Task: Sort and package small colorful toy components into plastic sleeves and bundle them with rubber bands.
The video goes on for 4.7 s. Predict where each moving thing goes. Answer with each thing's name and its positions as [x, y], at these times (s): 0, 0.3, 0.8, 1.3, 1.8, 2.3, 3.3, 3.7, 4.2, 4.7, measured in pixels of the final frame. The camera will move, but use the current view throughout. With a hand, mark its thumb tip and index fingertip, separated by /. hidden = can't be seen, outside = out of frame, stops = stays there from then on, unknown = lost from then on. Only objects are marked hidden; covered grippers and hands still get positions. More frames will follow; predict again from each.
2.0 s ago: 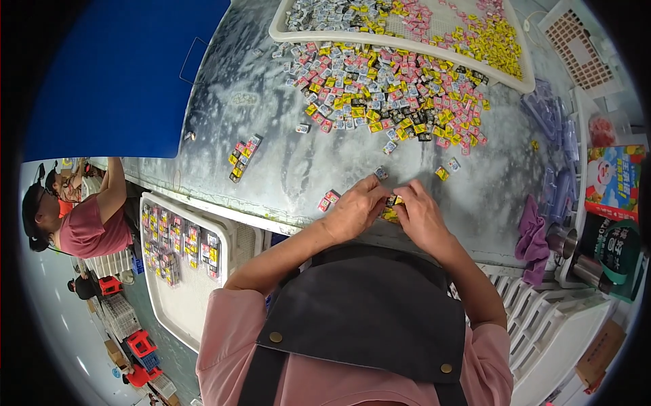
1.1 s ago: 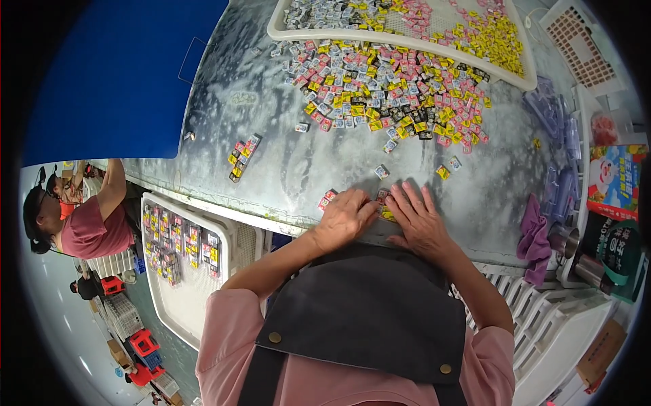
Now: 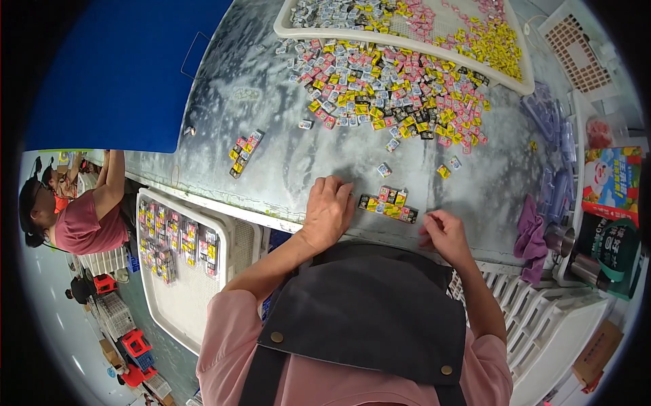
clear sleeve filled with colorful pieces: [389, 206] [389, 207] [400, 210] [401, 215] [400, 215] [400, 217] [397, 215] [397, 216] [395, 215] [390, 213]
small yellow toy piece: [400, 200] [400, 200] hidden hidden hidden hidden [413, 205] [411, 205] [403, 203] [394, 204]
left hand: [350, 199]/[352, 184] [355, 196]/[360, 183] [397, 198]/[396, 191] [397, 207]/[396, 195] [394, 214]/[394, 196] [394, 215]/[399, 204] [401, 219]/[406, 207] [400, 219]/[407, 209] [388, 209]/[393, 198] [379, 210]/[385, 198]
right hand: [424, 217]/[422, 219] [418, 216]/[417, 220] [416, 215]/[417, 219] [417, 214]/[417, 220] [417, 214]/[418, 221] [418, 216]/[420, 222] [419, 198]/[411, 195] [417, 199]/[409, 197] [409, 202]/[407, 197] [402, 206]/[400, 200]

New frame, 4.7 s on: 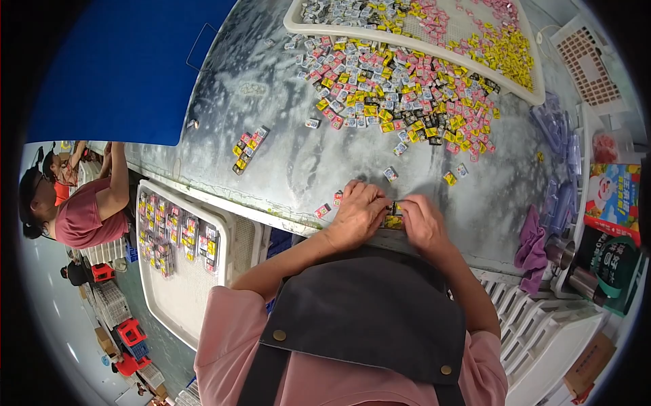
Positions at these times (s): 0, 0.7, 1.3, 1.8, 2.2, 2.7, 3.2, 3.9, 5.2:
clear sleeve filled with colorful pieces: [394, 218] [392, 218] [392, 218] [391, 218] [382, 218] [390, 218] [389, 216] [262, 153] [248, 149]
small pink toy piece: [338, 197] [338, 197] [338, 197] [338, 197] [338, 197] [338, 197] [338, 197] hidden [362, 159]
left hand: [383, 213]/[389, 202] [384, 214]/[391, 202] [384, 214]/[391, 202] [383, 214]/[391, 202] [352, 219]/[357, 203] [357, 214]/[353, 205] [361, 212]/[353, 202] [245, 168]/[245, 170] [320, 199]/[319, 185]
right hand: [406, 211]/[404, 205] [402, 218]/[401, 209] [404, 217]/[403, 208] [406, 225]/[402, 213] [388, 238]/[391, 201] [427, 218]/[426, 214] [422, 221]/[421, 219] [294, 129]/[296, 128] [363, 168]/[365, 158]

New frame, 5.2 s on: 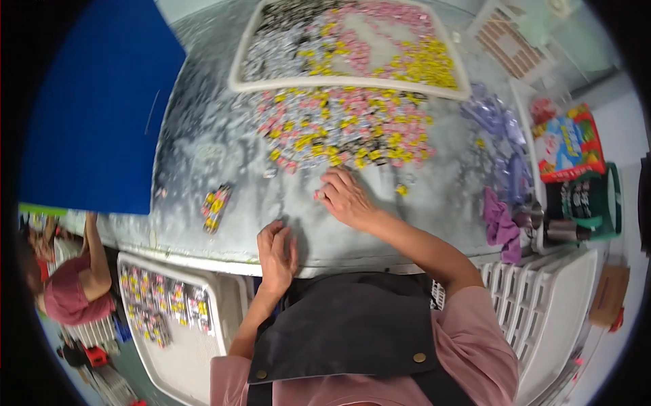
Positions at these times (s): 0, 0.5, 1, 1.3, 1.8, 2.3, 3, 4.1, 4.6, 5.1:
empty clear plastic sleeve: hidden [495, 168] [495, 173] [494, 173] [492, 172] [496, 175] [355, 230] [367, 234] stops
small yellow toy piece: [401, 189] [401, 189] [401, 189] [401, 189] [401, 189] [401, 189] [401, 189] [370, 184] [359, 188] [359, 190]
small grey toy piece: hidden hidden hidden hidden hidden hidden hidden [349, 189] [330, 193] [333, 191]
left hand: [291, 240]/[286, 227] [307, 236]/[301, 218] [317, 229]/[317, 208] [418, 189]/[427, 169] [465, 167]/[466, 146] [407, 207]/[415, 182] [338, 208]/[338, 196] [350, 194]/[344, 178] [335, 200]/[327, 191] [334, 199]/[329, 183]
right hand: [322, 203]/[321, 194] [481, 173]/[492, 169] [487, 181]/[491, 179] [488, 181]/[490, 179] [488, 184]/[488, 182] [489, 177]/[491, 181] [366, 238]/[360, 233] [365, 189]/[367, 179] [354, 194]/[357, 183] [356, 196]/[359, 185]

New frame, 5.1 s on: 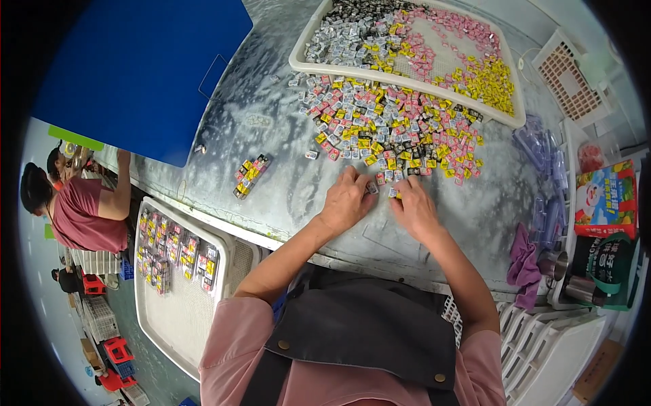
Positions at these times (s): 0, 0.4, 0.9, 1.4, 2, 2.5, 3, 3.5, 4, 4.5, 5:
left hand: [370, 196]/[370, 180] [380, 199]/[381, 183] [365, 201]/[370, 186] [372, 202]/[378, 183] [356, 197]/[358, 182] [371, 204]/[375, 180] [364, 144]/[368, 132] [349, 181]/[353, 169] [352, 207]/[356, 188] [355, 200]/[360, 177] [361, 195]/[361, 182]
right hand: [393, 199]/[398, 189] [393, 199]/[396, 185] [382, 199]/[381, 181] [388, 205]/[386, 191] [389, 198]/[390, 181] [402, 181]/[400, 171] [396, 152]/[402, 148] [412, 196]/[411, 184] [408, 207]/[405, 195] [394, 206]/[401, 184] [378, 193]/[373, 181]

